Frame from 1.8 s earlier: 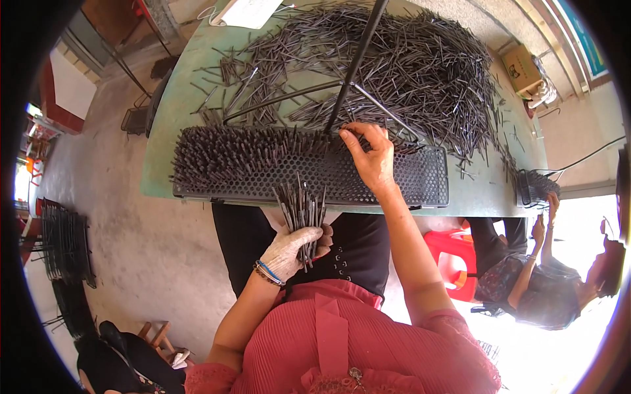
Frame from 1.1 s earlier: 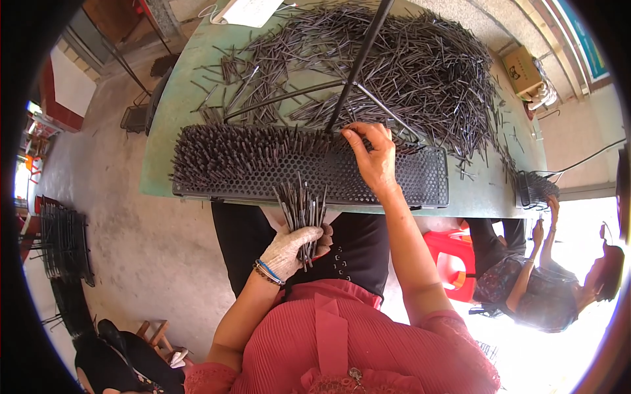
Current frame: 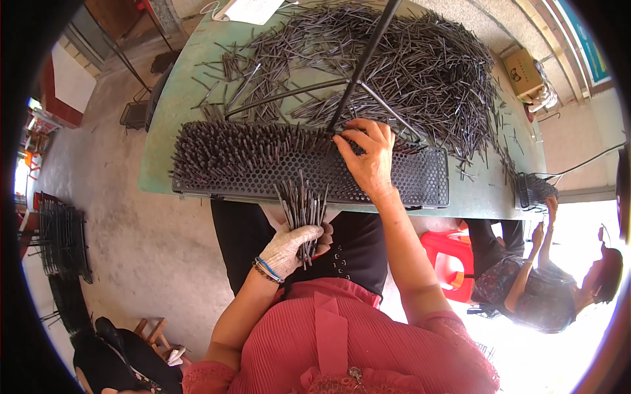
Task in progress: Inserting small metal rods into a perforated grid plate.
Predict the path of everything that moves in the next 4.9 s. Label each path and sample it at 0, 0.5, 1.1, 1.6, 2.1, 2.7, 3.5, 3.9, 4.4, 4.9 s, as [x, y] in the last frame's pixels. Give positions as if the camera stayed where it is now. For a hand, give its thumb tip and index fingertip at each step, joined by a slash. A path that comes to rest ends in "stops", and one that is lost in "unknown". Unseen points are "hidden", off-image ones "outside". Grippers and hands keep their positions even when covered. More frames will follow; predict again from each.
bundle of thin metal rods: [305, 215] [305, 215] [305, 215] [307, 215] [314, 213] [318, 210] [317, 212] [314, 212] [312, 209] [310, 210]
left hand: [318, 230]/[324, 224] [318, 229]/[325, 223] [318, 229]/[325, 223] [320, 228]/[328, 223] [329, 224]/[336, 219] [333, 223]/[339, 218] [333, 225]/[337, 220] [333, 225]/[336, 220] [329, 222]/[333, 210] [326, 219]/[329, 216]
right hand: [339, 141]/[346, 135] [340, 145]/[343, 135] [339, 142]/[340, 133] [334, 182]/[339, 175] [365, 150]/[369, 138] [356, 129]/[360, 119] [356, 131]/[360, 121] [348, 139]/[349, 130] [331, 209]/[337, 200] [358, 181]/[360, 171]

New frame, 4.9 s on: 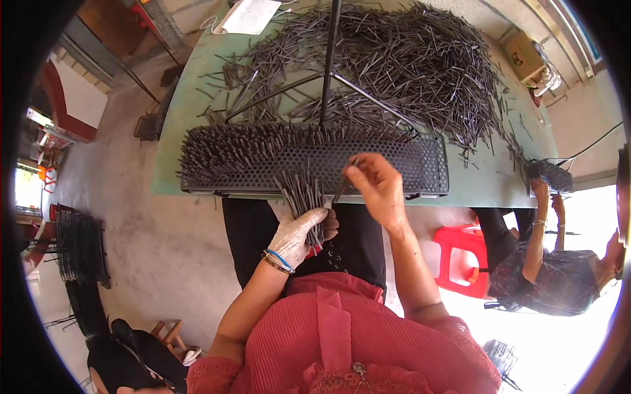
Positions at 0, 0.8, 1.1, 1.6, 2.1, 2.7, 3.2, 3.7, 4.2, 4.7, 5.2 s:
bundle of thin metal rods: [307, 203] [297, 202] [298, 202] [298, 202] [293, 203] stops
thin dark metal rod: [344, 183] [352, 125] [348, 127] hidden hidden hidden hidden hidden hidden hidden hidden
left hand: [322, 211]/[327, 208] [310, 213]/[314, 210] [309, 213]/[314, 211] [311, 214]/[315, 211] [306, 215]/[310, 213] [304, 212]/[310, 211] [308, 220]/[315, 220] [306, 224]/[312, 214] [309, 223]/[311, 214] [306, 223]/[310, 214] [311, 228]/[315, 215]
right hand: [350, 171]/[352, 162] [357, 125]/[361, 116] [352, 130]/[355, 119] [347, 134]/[346, 123] [349, 132]/[349, 122] [345, 130]/[345, 122] [311, 173]/[312, 173] [320, 127]/[320, 123] [291, 141]/[294, 132] [302, 142]/[304, 135] [307, 174]/[306, 175]

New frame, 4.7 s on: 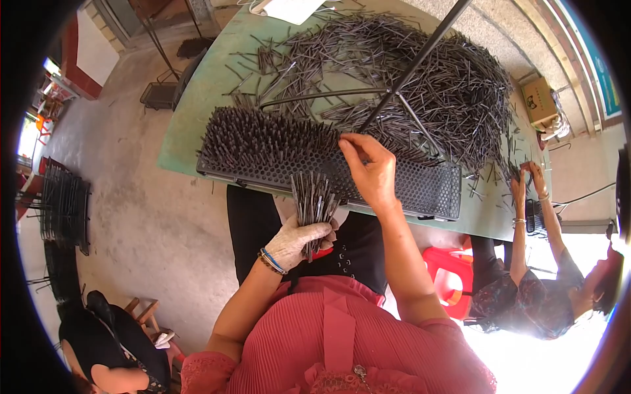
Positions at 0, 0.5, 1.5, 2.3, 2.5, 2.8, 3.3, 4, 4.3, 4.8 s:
bundle of thin metal rods: [314, 209] [319, 210] [320, 211] [322, 210] [322, 211] [322, 210] [322, 209] [328, 215] stops
thin dark metal rod: hidden hidden hidden hidden hidden hidden hidden hidden [352, 176] [362, 137]
left hand: [327, 228]/[331, 219] [333, 233]/[337, 221] [331, 232]/[335, 223] [332, 232]/[335, 221] [332, 231]/[335, 220] [332, 230]/[335, 218] [331, 228]/[333, 218] [337, 240]/[343, 227] [335, 238]/[341, 228] [337, 231]/[342, 224]
right hand: [341, 147]/[343, 141] [337, 180]/[334, 180] [358, 141]/[367, 138] [335, 148]/[340, 138] [330, 150]/[333, 143] [336, 149]/[340, 140] [332, 149]/[336, 142] [338, 182]/[334, 181] [366, 154]/[358, 154] [366, 137]/[369, 129]

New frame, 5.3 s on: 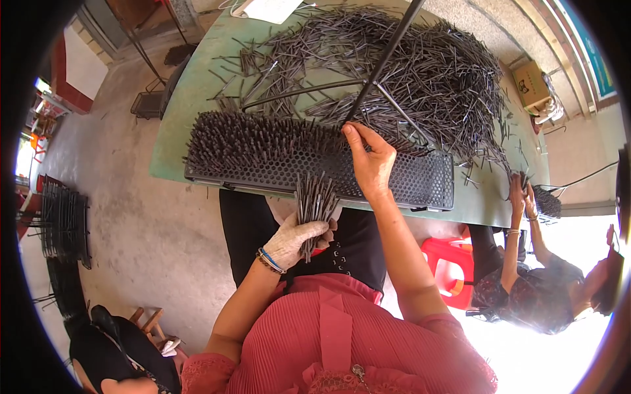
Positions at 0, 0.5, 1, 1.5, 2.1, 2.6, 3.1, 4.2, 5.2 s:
bundle of thin metal rods: [314, 209] [312, 209] [310, 208] [315, 208] [315, 209] [315, 210] [315, 209] [319, 213] [333, 213]
thin dark metal rod: hidden hidden hidden [336, 185] [353, 132] [354, 133] hidden hidden hidden
left hand: [325, 223]/[330, 219] [323, 225]/[327, 217] [321, 227]/[327, 217] [326, 228]/[331, 217] [326, 226]/[331, 222] [324, 228]/[330, 219] [324, 228]/[329, 218] [331, 232]/[336, 221] [344, 227]/[348, 226]
right hand: [348, 130]/[351, 123] [337, 136]/[339, 125] [341, 151]/[342, 142] [347, 164]/[343, 166] [359, 130]/[361, 125] [362, 133]/[361, 127] [347, 141]/[350, 136] [328, 184]/[329, 183] [366, 136]/[370, 129]

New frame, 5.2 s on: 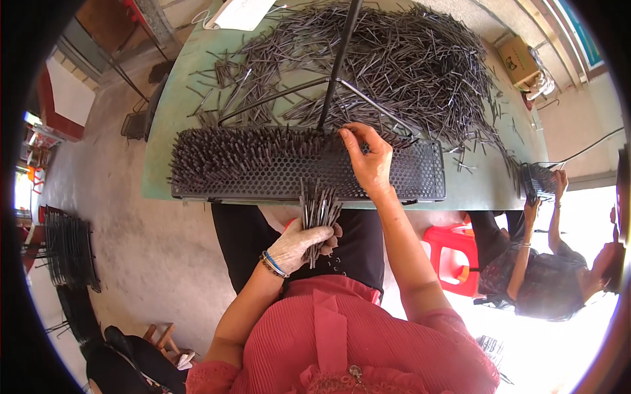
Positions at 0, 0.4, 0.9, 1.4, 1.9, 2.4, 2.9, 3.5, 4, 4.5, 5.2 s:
bundle of thin metal rods: [318, 217] [317, 217] [317, 218] [331, 221] [332, 213] stops
left hand: [330, 229]/[336, 228] [328, 229]/[334, 229] [328, 231]/[334, 226] [342, 245]/[346, 242] [342, 227]/[349, 222] [342, 226]/[347, 219] [341, 226]/[348, 219] [341, 226]/[347, 221] [340, 225]/[348, 214] [341, 224]/[348, 216] [342, 215]/[349, 209]
right hand: [343, 134]/[347, 127] [336, 137]/[341, 129] [344, 138]/[346, 130] [330, 188]/[324, 192] [361, 127]/[360, 124] [347, 131]/[349, 126] [339, 138]/[340, 129] [335, 142]/[336, 133] [344, 137]/[345, 128] [340, 141]/[340, 125] [364, 168]/[358, 173]

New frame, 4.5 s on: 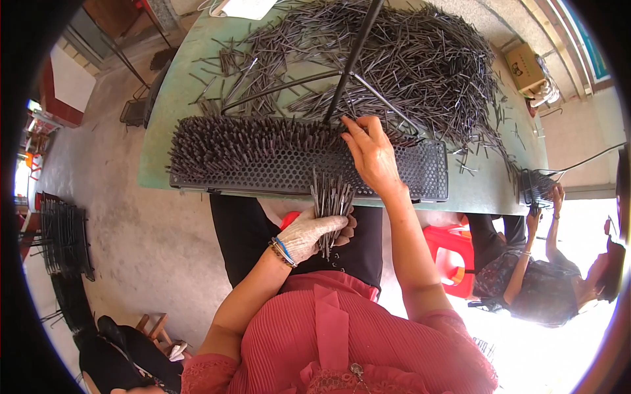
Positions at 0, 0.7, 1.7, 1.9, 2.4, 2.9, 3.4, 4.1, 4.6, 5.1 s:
thin dark metal rod: hidden [361, 193] [353, 128] [356, 123] hidden hidden hidden hidden hidden hidden
thin dark metal rod: hidden hidden hidden hidden hidden [375, 175] [386, 132] [381, 132] [379, 134] hidden
right hand: [346, 136]/[348, 120] [370, 165]/[363, 170] [357, 131]/[361, 122] [359, 129]/[362, 119] [360, 168]/[365, 165] [394, 157]/[389, 152] [393, 130]/[395, 122] [388, 128]/[387, 121] [392, 128]/[387, 125] [380, 136]/[381, 128]

